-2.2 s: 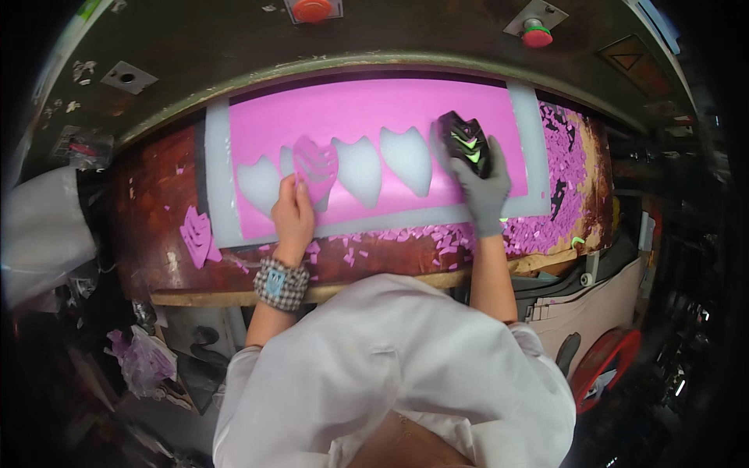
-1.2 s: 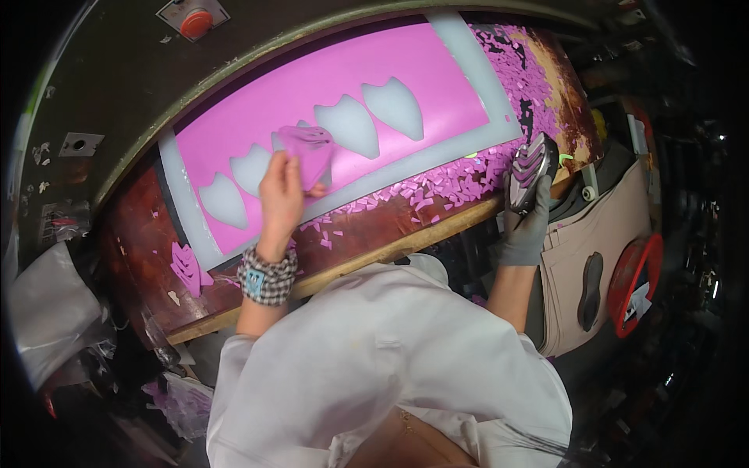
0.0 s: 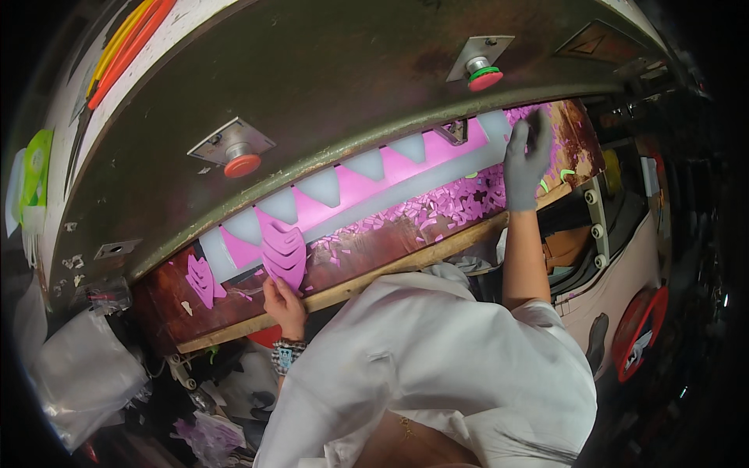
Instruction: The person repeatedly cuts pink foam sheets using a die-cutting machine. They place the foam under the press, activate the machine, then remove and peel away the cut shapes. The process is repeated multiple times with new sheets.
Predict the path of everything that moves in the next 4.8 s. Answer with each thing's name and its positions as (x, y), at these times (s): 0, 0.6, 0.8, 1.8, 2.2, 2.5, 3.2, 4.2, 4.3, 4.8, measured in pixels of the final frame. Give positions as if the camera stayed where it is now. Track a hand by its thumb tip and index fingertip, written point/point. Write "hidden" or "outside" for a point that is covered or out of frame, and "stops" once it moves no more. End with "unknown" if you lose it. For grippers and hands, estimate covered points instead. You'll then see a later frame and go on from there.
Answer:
metal cutting die: (454, 131) (454, 131) (454, 131) (454, 131) (454, 131) (454, 125) (535, 215) (548, 175) (558, 186) (566, 221)
sliding wooden table: (380, 246) (357, 220) (353, 205) (358, 200) (364, 208) (360, 253) stops
slotted pink foam cutouts: (282, 250) (275, 227) (278, 215) (288, 208) (295, 224) (284, 205) (478, 190) (264, 302) (222, 319) hidden
left hand: (279, 278)/(282, 274) (272, 241)/(267, 245) (274, 228)/(266, 233) (283, 226)/(275, 226) (287, 242)/(284, 239) (285, 235)/(282, 227) (451, 221)/(445, 206) (268, 325)/(257, 312) (231, 330)/(225, 320) (303, 275)/(283, 266)
right hand: (513, 122)/(535, 110) (460, 98)/(507, 80) (482, 122)/(517, 110) (426, 184)/(427, 173) (449, 186)/(447, 176) (446, 138)/(469, 106) (555, 207)/(535, 186) (532, 181)/(566, 164) (542, 188)/(575, 176) (584, 226)/(571, 205)

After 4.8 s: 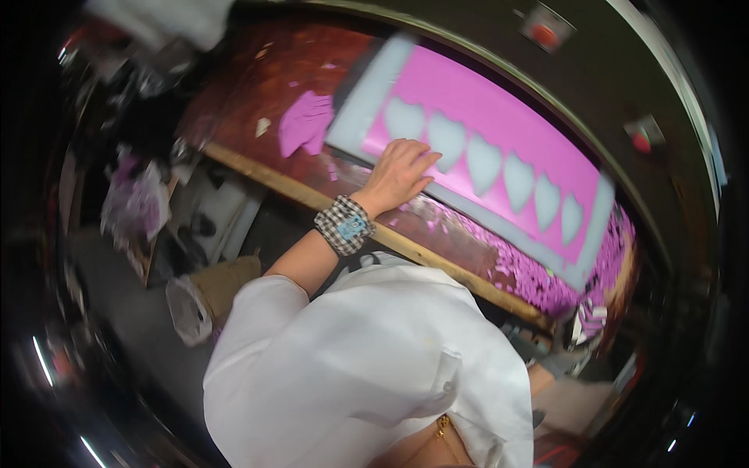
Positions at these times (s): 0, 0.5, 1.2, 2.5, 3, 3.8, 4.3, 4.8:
metal cutting die: (589, 318) (561, 338) (551, 262) (390, 101) (398, 113) stops
large pink foam sheet: (497, 146) (496, 146) (481, 171) (474, 184) (459, 182) (447, 192) (454, 203) (452, 206)
sliding wooden table: (433, 232) (433, 232) (433, 232) (433, 232) (411, 230) (408, 228) (402, 226) (398, 225)
left hand: (424, 173)/(427, 151) (447, 185)/(459, 165) (396, 164)/(392, 149) (376, 123)/(368, 129) (374, 123)/(366, 128) (371, 129)/(362, 134) stops
right hand: (597, 332)/(597, 312) (566, 350)/(563, 321) (544, 284)/(559, 252) (407, 144)/(410, 132) (493, 167)/(507, 158) (476, 189)/(488, 179) (402, 165)/(422, 148) (401, 167)/(414, 155)

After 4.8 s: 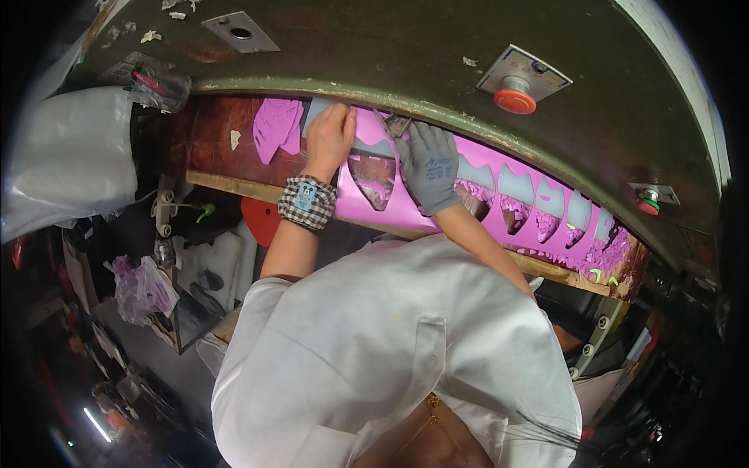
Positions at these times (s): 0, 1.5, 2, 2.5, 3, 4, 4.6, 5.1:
metal cutting die: (396, 124) (396, 124) (337, 151) (488, 139) (503, 154) (438, 219) stops
large pink foam sheet: (468, 178) (430, 104) (459, 141) (459, 141) (459, 141) (459, 141) (471, 182) (445, 259)
sliding wooden table: (410, 199) (419, 211) (419, 211) (419, 211) (419, 211) (423, 231) (420, 222) (403, 279)
slotted pink foam cutouts: hidden hidden hidden (482, 127) (351, 126) (331, 187) (343, 181) (304, 237)
left hand: (354, 111)/(346, 118) (365, 117)/(362, 124) (348, 133)/(349, 126) (409, 153)/(402, 136) (342, 147)/(347, 148) (327, 204)/(323, 200) (333, 201)/(323, 198) (306, 242)/(306, 233)
right hand: (400, 143)/(412, 124) (391, 140)/(389, 104) (371, 137)/(368, 97) (496, 151)/(521, 119) (496, 168)/(533, 137) (640, 258)/(658, 291) (589, 261)/(591, 258) (550, 260)/(573, 252)

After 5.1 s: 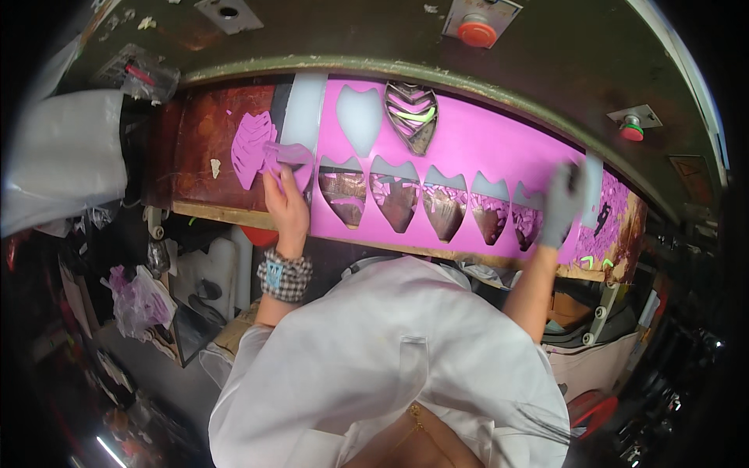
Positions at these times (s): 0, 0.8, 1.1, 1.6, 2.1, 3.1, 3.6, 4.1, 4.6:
metal cutting die: (412, 115) (480, 232) (518, 245) (460, 183) (452, 205) stops
sliding wooden table: (398, 205) (390, 272) (390, 272) (390, 272) (398, 275) (449, 238) stops
slotted pink foam cutouts: (288, 164) (457, 240) (366, 181) (302, 204) (292, 224) (258, 218) (563, 290) (557, 289) (560, 297)
left hand: (290, 167)/(290, 163) (460, 264)/(451, 242) (345, 199)/(355, 202) (290, 212)/(295, 204) (297, 243)/(290, 230) (263, 219)/(247, 207) (557, 300)/(555, 282) (554, 300)/(552, 287) (557, 307)/(557, 294)
right hand: (548, 162)/(567, 154) (487, 251)/(508, 217) (512, 251)/(534, 227) (445, 202)/(474, 170) (609, 247)/(639, 279) (565, 407)/(566, 402) (647, 358)/(647, 351) (675, 322)/(675, 318) (682, 307)/(681, 302)

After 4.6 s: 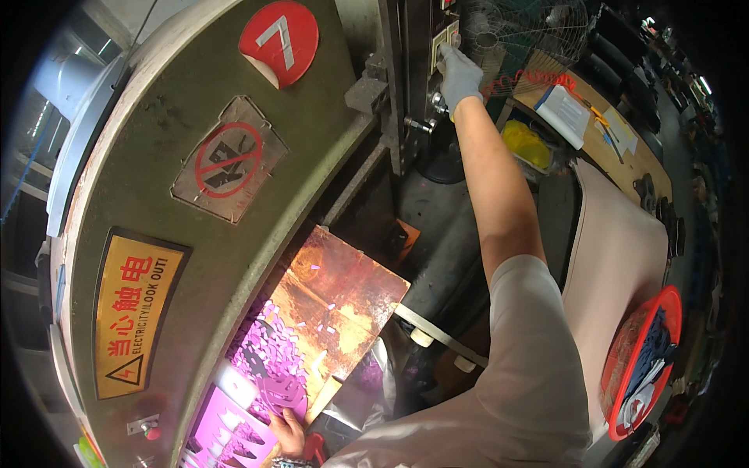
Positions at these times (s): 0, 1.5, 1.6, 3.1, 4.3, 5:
metal cutting die: (192, 437) (192, 437) (192, 437) (279, 449) (208, 410) (213, 405)
slotted pink foam cutouts: (282, 398) outside outside (188, 461) outside hidden
left hand: (285, 409)/(277, 399) outside outside (189, 467)/(185, 463) (187, 464)/(187, 464) outside
right hand: (443, 44)/(441, 44) (212, 428)/(211, 414) (211, 432)/(205, 416) (274, 457)/(277, 432) (212, 430)/(200, 409) (211, 430)/(204, 407)

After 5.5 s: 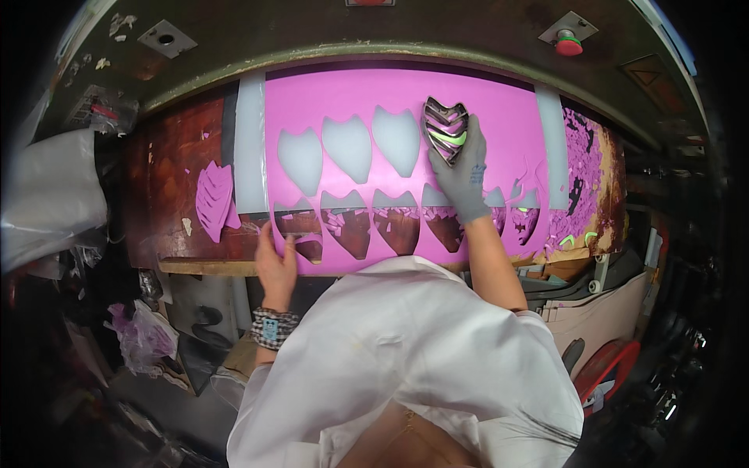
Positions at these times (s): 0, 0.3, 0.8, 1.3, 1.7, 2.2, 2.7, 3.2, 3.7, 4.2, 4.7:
metal cutting die: (446, 129) (440, 138) (440, 138) (440, 138) (440, 138) (440, 138) (440, 132) (495, 142) (520, 181) (573, 220) (487, 126)
large pink foam sheet: (404, 166) (402, 183) (405, 209) (410, 189) (400, 174) (392, 164) stops
sliding wooden table: (392, 232) (401, 258) (417, 282) (439, 247) (438, 243) (394, 236) (396, 230) stops
single slotted pink foam cutout: hidden hidden hidden hidden hidden hidden hidden (478, 127) (506, 166) (440, 159) (254, 190)
left hand: (284, 235)/(267, 220) (280, 234)/(269, 222) (271, 232)/(266, 222) (269, 230)/(264, 222) (269, 237)/(262, 231) (273, 241)/(267, 236) (263, 186)/(256, 174) (494, 150)/(477, 150) (501, 200)/(491, 199) (416, 163)/(422, 165) (241, 206)/(247, 202)
right hand: (432, 151)/(475, 116) (558, 133)/(597, 135) (588, 204)/(636, 214) (551, 232)/(550, 230) (520, 177)/(531, 161) (467, 211)/(473, 209) (429, 144)/(466, 118) (508, 152)/(499, 139) (537, 198)/(526, 182) (588, 238)/(582, 212) (471, 143)/(513, 120)

